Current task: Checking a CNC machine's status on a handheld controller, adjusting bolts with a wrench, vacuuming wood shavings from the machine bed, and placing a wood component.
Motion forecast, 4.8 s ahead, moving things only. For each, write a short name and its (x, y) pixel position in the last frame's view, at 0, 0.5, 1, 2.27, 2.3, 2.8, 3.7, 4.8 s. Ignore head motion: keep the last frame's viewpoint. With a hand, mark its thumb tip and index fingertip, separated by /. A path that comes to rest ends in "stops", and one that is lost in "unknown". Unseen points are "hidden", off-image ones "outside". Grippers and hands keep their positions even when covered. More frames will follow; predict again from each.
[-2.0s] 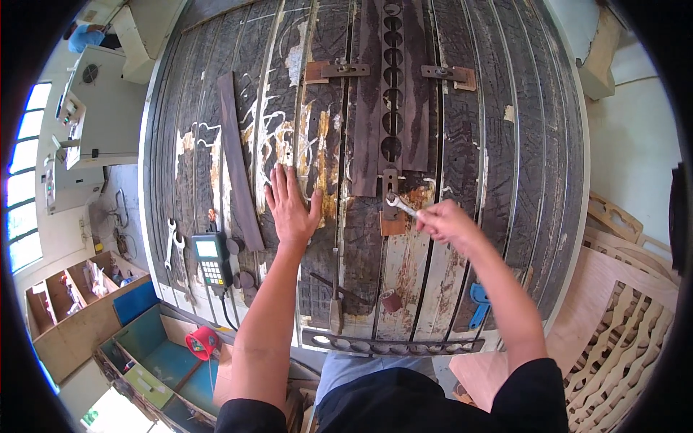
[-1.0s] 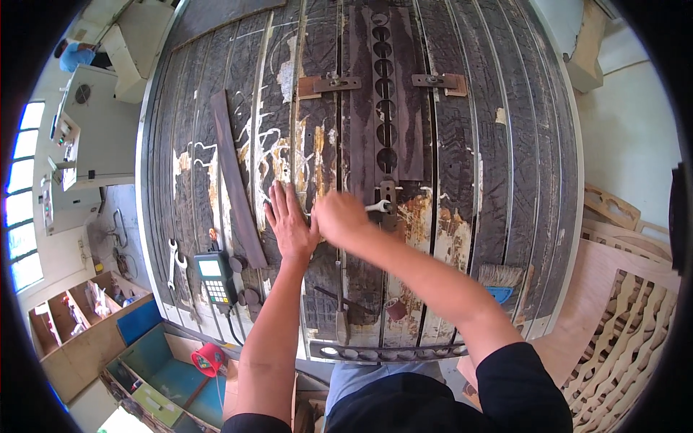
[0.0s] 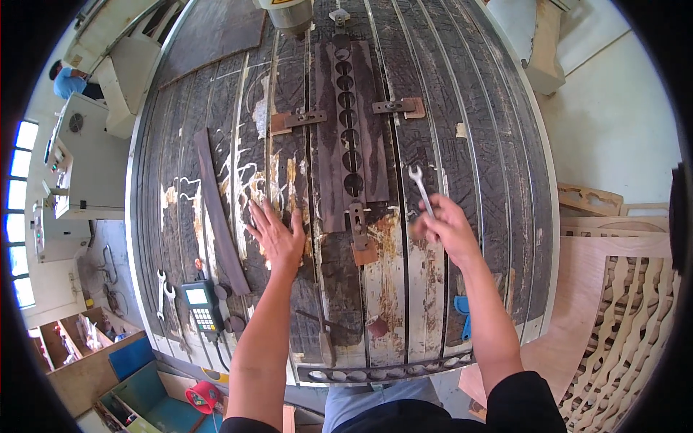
small silver combination wrench: (423, 193) (394, 125) (376, 126) (382, 102) (382, 105) (414, 102) (340, 113) (293, 139)
right hand: (424, 214)/(418, 205) (389, 132)/(384, 137) (377, 121)/(370, 121) (354, 96)/(353, 95) (354, 106)/(354, 105) (430, 94)/(430, 99) (329, 129)/(324, 124) (283, 139)/(282, 141)

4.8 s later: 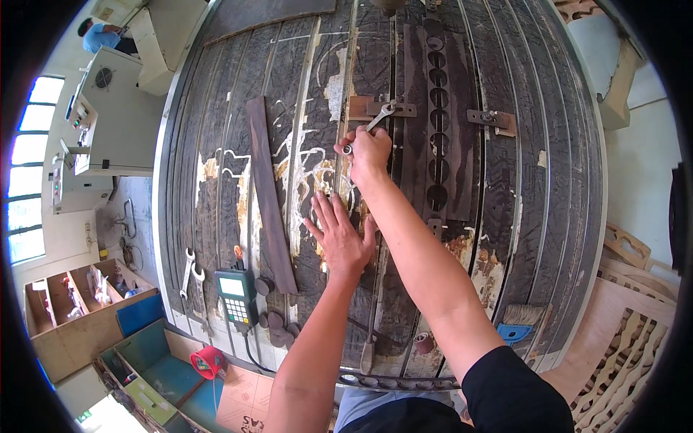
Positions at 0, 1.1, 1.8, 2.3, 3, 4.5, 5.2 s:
small silver combination wrench: (369, 127) (400, 127) (418, 97) (420, 93) hidden (396, 90) (392, 99)
right hand: (358, 124)/(357, 127) (402, 147)/(404, 149) (436, 95)/(428, 95) (418, 93)/(428, 82) (355, 110)/(344, 103) (392, 97)/(403, 92) (393, 111)/(396, 102)

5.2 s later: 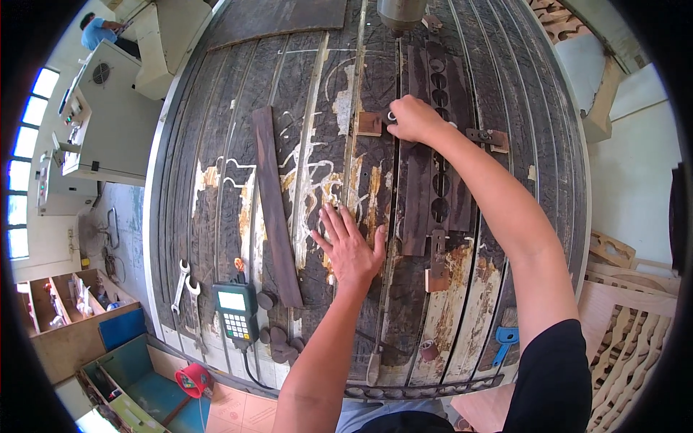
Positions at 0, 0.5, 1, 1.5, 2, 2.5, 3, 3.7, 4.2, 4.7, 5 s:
small silver combination wrench: (396, 116) (484, 109) (500, 133) (497, 94) (454, 48) (430, 43) (427, 41) (426, 41) (415, 37) (423, 46) (421, 43)
right hand: (397, 128)/(400, 119) (469, 121)/(477, 111) (488, 139)/(477, 131) (483, 96)/(493, 96) (452, 53)/(448, 51) (424, 48)/(421, 47) (418, 45)/(414, 44) (423, 43)/(420, 41) (407, 36)/(406, 35) (418, 46)/(416, 47) (415, 46)/(411, 46)

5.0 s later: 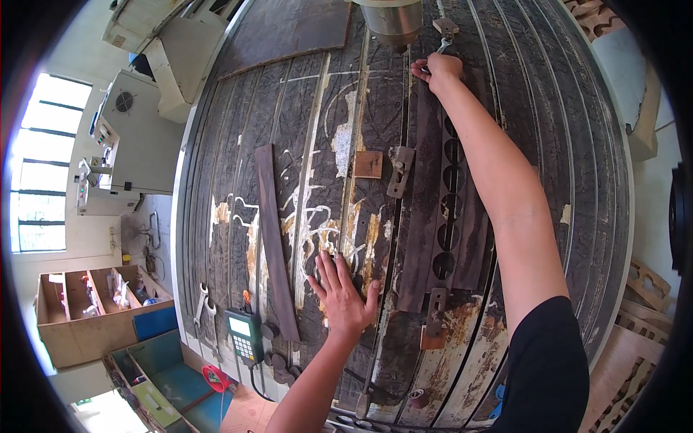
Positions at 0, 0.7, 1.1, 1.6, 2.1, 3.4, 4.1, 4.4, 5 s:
small silver combination wrench: (436, 54) (429, 47) (436, 49) (475, 42) (444, 34) (469, 28) (445, 29) stops
right hand: (430, 59)/(426, 59) (420, 46)/(420, 43) (426, 47)/(426, 45) (480, 44)/(479, 43) (434, 21)/(438, 16) (463, 27)/(465, 23) (447, 30)/(446, 26) (448, 31)/(449, 25) (452, 35)/(446, 29)

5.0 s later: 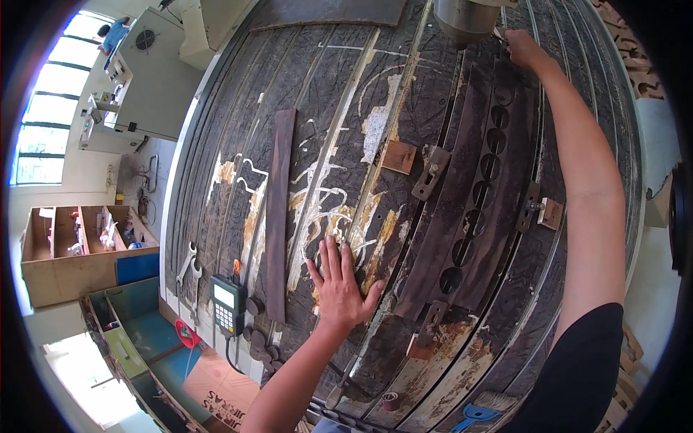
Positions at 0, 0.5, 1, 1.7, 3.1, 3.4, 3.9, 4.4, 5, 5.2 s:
small silver combination wrench: (504, 39) (503, 39) (503, 41) (509, 54) (502, 134) (544, 108) (460, 288) (379, 347) (426, 372) (409, 380)
dark wood strip with round holes: (483, 191) (483, 191) (483, 191) (483, 191) (488, 186) (506, 194) (441, 310) (369, 334) (358, 331) (356, 325)
right hand: (510, 47)/(505, 39) (506, 44)/(508, 38) (498, 50)/(508, 43) (501, 62)/(511, 58) (504, 138)/(505, 136) (538, 119)/(538, 117) (473, 264)/(466, 258) (395, 313)/(400, 309) (438, 340)/(445, 343) (417, 354)/(429, 359)

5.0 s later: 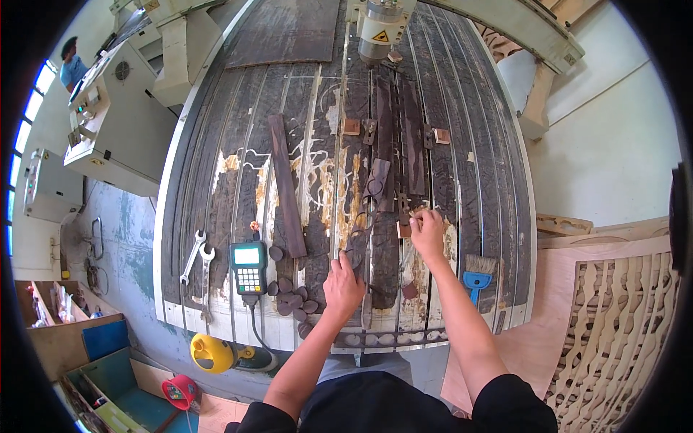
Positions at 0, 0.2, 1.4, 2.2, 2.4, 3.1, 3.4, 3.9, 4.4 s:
small silver combination wrench: (417, 216) (411, 253) (383, 201) (399, 234) (400, 239) (379, 261) (375, 268) (359, 312) hidden
dark wood strip with round holes: (362, 229) (358, 229) (352, 234) (338, 231) (337, 233) (337, 242) hidden hidden hidden
left hand: (356, 279)/(339, 252) (355, 279)/(338, 254) (351, 280)/(332, 260) (337, 288)/(317, 268) (335, 283)/(319, 266) (322, 268)/(310, 256) (314, 329)/(307, 323) (300, 413)/(293, 411) (244, 397)/(240, 396)
right hand: (413, 219)/(417, 221) (404, 253)/(414, 255) (385, 217)/(389, 220) (400, 248)/(402, 250) (401, 253)/(403, 256) (390, 268)/(393, 264) (385, 276)/(388, 270) (310, 386)/(310, 384) (293, 356)/(296, 351)

